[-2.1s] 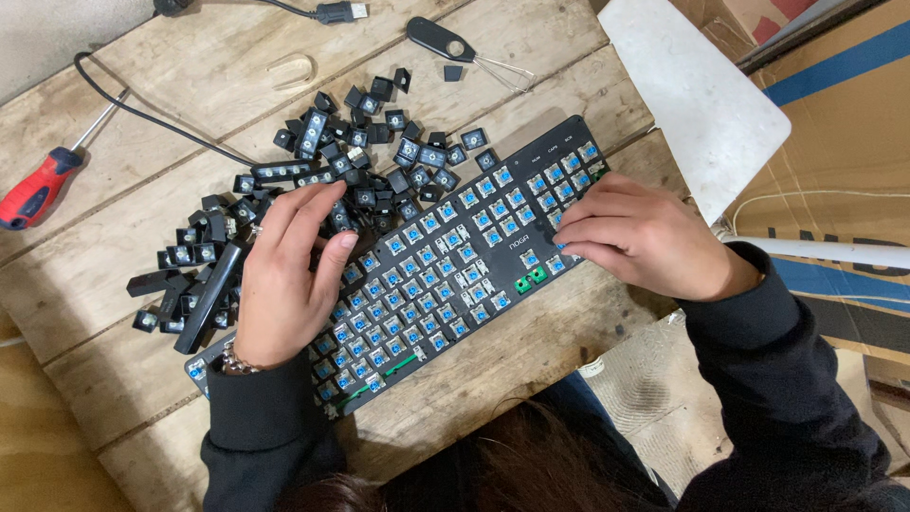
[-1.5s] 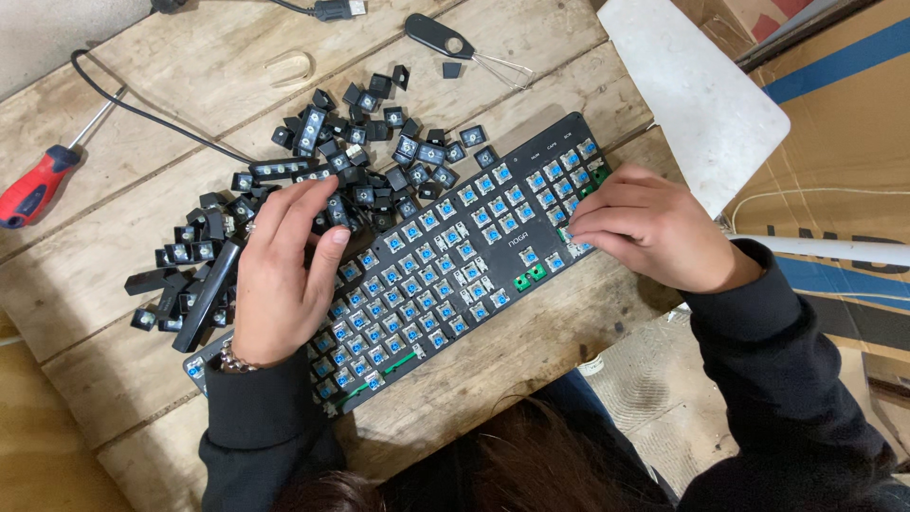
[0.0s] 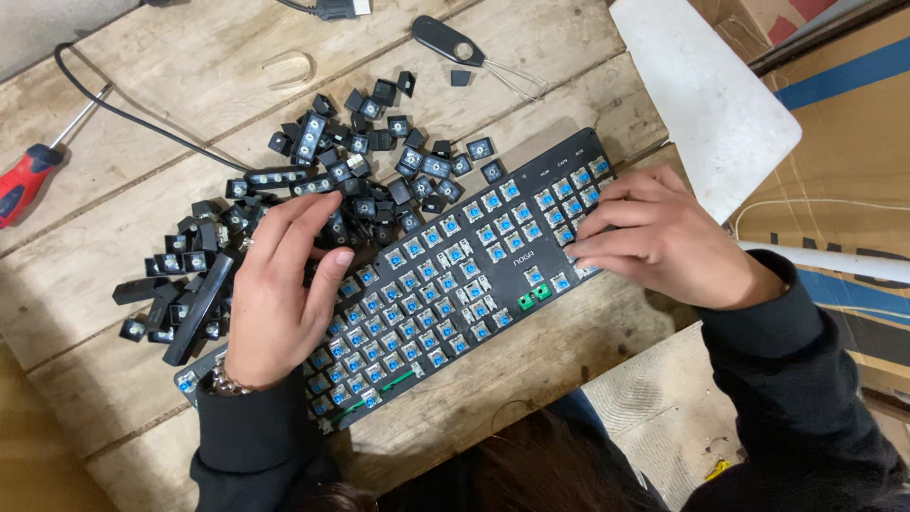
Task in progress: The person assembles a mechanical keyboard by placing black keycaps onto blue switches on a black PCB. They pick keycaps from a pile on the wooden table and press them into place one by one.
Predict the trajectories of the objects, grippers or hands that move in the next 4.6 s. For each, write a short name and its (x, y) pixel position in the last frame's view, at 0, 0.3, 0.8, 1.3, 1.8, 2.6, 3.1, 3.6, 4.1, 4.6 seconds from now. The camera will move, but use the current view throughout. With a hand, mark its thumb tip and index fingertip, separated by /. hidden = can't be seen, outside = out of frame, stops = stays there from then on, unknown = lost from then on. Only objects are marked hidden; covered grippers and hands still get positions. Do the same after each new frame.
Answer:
blue keyboard switch: hidden hidden hidden hidden hidden (340, 251) (346, 251) (346, 252) (412, 171) (365, 232)
left hand: (341, 249)/(334, 197) (308, 249)/(313, 210) (124, 281)/(172, 274) (133, 257)/(183, 250) (305, 253)/(303, 233) (310, 252)/(313, 231) (317, 259)/(320, 232) (317, 260)/(323, 237) (308, 238)/(291, 211) (313, 244)/(270, 206)
right hand: (583, 268)/(570, 254) (604, 254)/(591, 237) (419, 194)/(399, 174) (381, 179)/(334, 154) (341, 243)/(318, 200) (349, 231)/(338, 218) (363, 229)/(354, 218) (367, 232)/(356, 219) (420, 183)/(389, 163) (345, 251)/(359, 213)

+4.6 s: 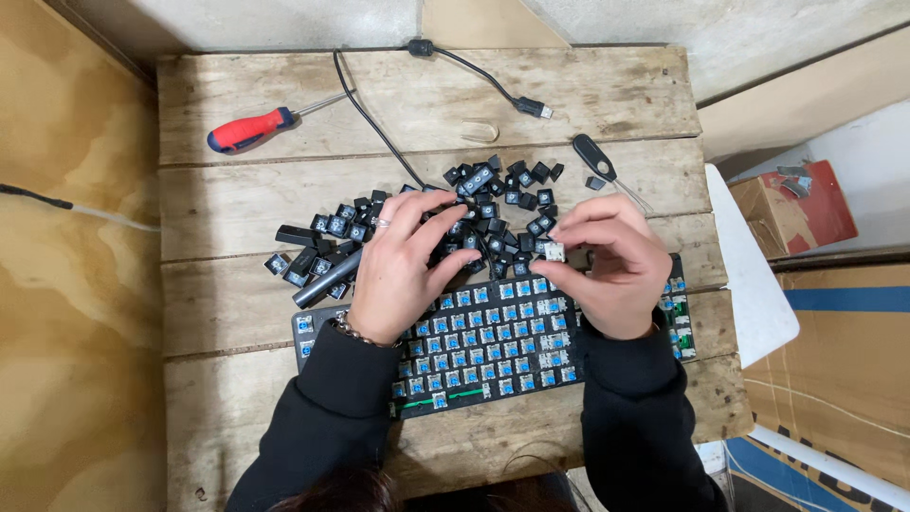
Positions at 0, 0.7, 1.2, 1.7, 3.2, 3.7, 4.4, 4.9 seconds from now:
blue keyboard switch: (552, 252) (641, 320) (719, 337) (693, 337) (690, 341) (690, 340) (687, 336) hidden
left hand: (474, 249)/(463, 209) (481, 242)/(470, 211) (472, 234)/(471, 212) (462, 228)/(467, 210) (467, 229)/(471, 214) (466, 231)/(472, 215) (470, 232)/(475, 218) (416, 204)/(433, 199)
right hand: (527, 260)/(556, 237) (627, 325)/(645, 316) (710, 348)/(719, 334) (702, 347)/(693, 340) (683, 341)/(707, 343) (685, 341)/(723, 325) (691, 342)/(722, 326) (658, 292)/(673, 269)

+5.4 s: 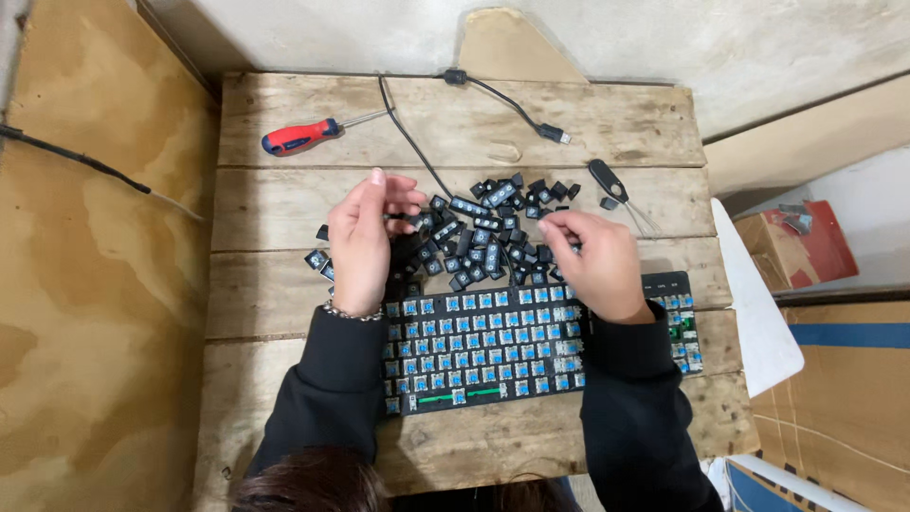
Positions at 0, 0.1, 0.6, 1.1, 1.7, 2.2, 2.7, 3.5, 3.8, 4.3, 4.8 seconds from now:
blue keyboard switch: hidden hidden hidden hidden (492, 264) (491, 265) (491, 267) (493, 271) (542, 246) (526, 261) (565, 329)
left hand: (376, 173)/(414, 185) (359, 164)/(397, 174) (361, 261)/(339, 255) (410, 235)/(425, 217) (477, 280)/(491, 253) (475, 270)/(492, 234) (476, 276)/(494, 251) (477, 276)/(494, 246) (421, 237)/(443, 212) (428, 244)/(426, 196) (439, 236)/(433, 194)
right hand: (542, 226)/(541, 225) (564, 214)/(559, 220) (605, 215)/(597, 227) (550, 236)/(544, 247) (489, 276)/(487, 257) (484, 276)/(485, 263) (485, 278)/(482, 270) (492, 279)/(484, 268) (549, 255)/(532, 234) (531, 272)/(514, 250) (571, 332)/(564, 319)

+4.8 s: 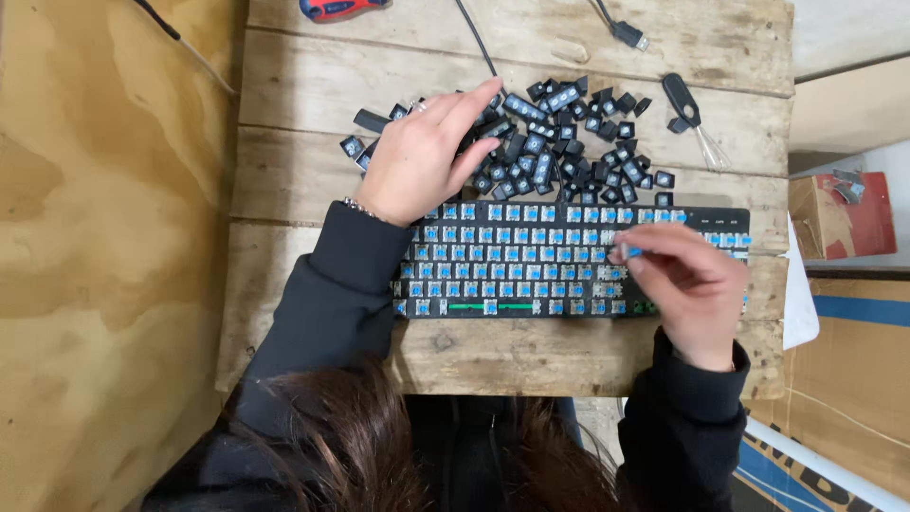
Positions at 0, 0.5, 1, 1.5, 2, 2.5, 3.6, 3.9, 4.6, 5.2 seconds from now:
long black spacebar keycap: (425, 162) (425, 162) (425, 162) (425, 162) (425, 162) (425, 162) (425, 162) (425, 162) (425, 162) (435, 137)
blue keyboard switch: (623, 253) (681, 307) (725, 318) (711, 322) (697, 320) (650, 307) (638, 307) (639, 305) (650, 300) (650, 300)
left hand: (494, 138)/(496, 83) (473, 120)/(462, 82) (201, 32)/(229, 51) (440, 109)/(446, 109) (434, 110)/(439, 110) (440, 110)/(441, 112) (441, 113)/(443, 115) (445, 116)/(444, 117) (453, 119)/(456, 115) (450, 139)/(447, 110)
right hand: (627, 257)/(625, 242) (678, 311)/(686, 295) (715, 322)/(728, 310) (704, 328)/(717, 319) (693, 330)/(696, 320) (646, 316)/(651, 310) (648, 314)/(639, 307) (646, 305)/(636, 306) (633, 227)/(630, 203) (600, 209)/(595, 207)

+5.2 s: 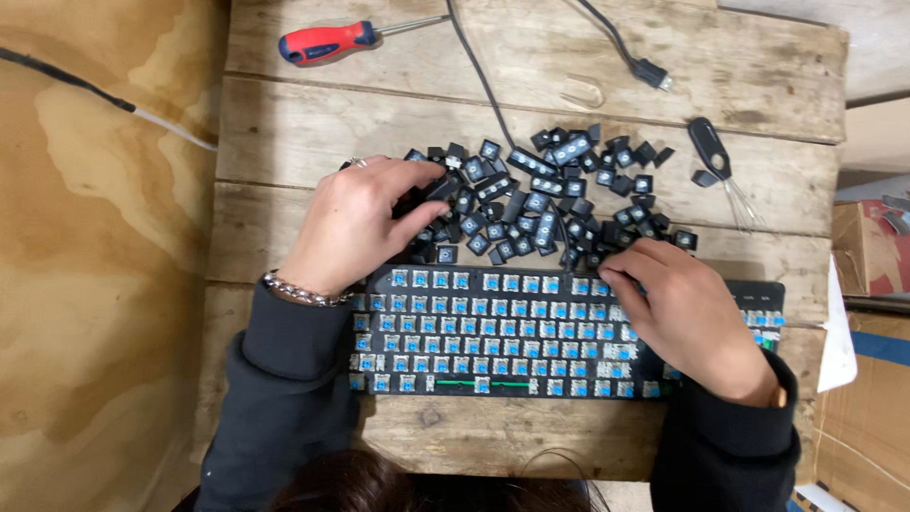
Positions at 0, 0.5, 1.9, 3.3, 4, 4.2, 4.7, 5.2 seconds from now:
long black spacebar keycap: (427, 196) hidden (348, 255) stops
blue keyboard switch: hidden hidden hidden (625, 269) (775, 304) (746, 374) (683, 401) (679, 397)
left hand: (441, 205)/(439, 172) (436, 187)/(450, 155) (537, 294)/(560, 285) (478, 223)/(486, 203) (486, 226)/(487, 181) (484, 221)/(484, 178) (478, 212)/(478, 179) (478, 214)/(478, 181)
right hand: (610, 277)/(605, 271) (610, 283)/(605, 275) (532, 303)/(533, 276) (620, 286)/(623, 254) (751, 306)/(774, 286) (730, 379)/(740, 358) (681, 411)/(687, 400) (683, 407)/(684, 394)

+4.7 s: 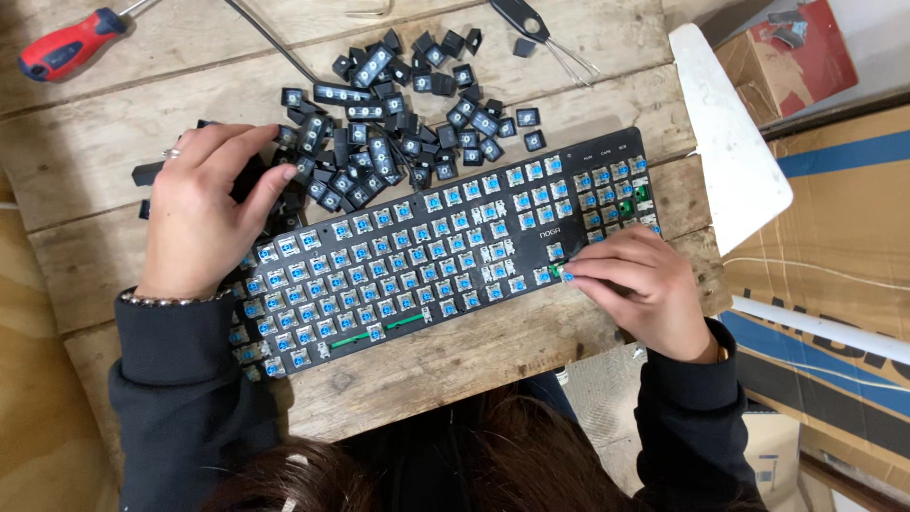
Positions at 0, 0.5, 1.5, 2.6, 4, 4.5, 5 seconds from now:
black keycap with switch attached: hidden hidden hidden hidden (399, 167) (374, 201) (375, 210)
left hand: (290, 164)/(274, 130) (291, 166)/(275, 132) (294, 169)/(277, 138) (300, 171)/(281, 137) (287, 171)/(287, 155) (357, 204)/(367, 183) (360, 210)/(374, 198)
right hand: (568, 283)/(567, 270) (567, 278)/(563, 266) (569, 279)/(565, 270) (559, 275)/(565, 272) (398, 185)/(378, 152) (386, 218)/(375, 184) (391, 218)/(386, 196)

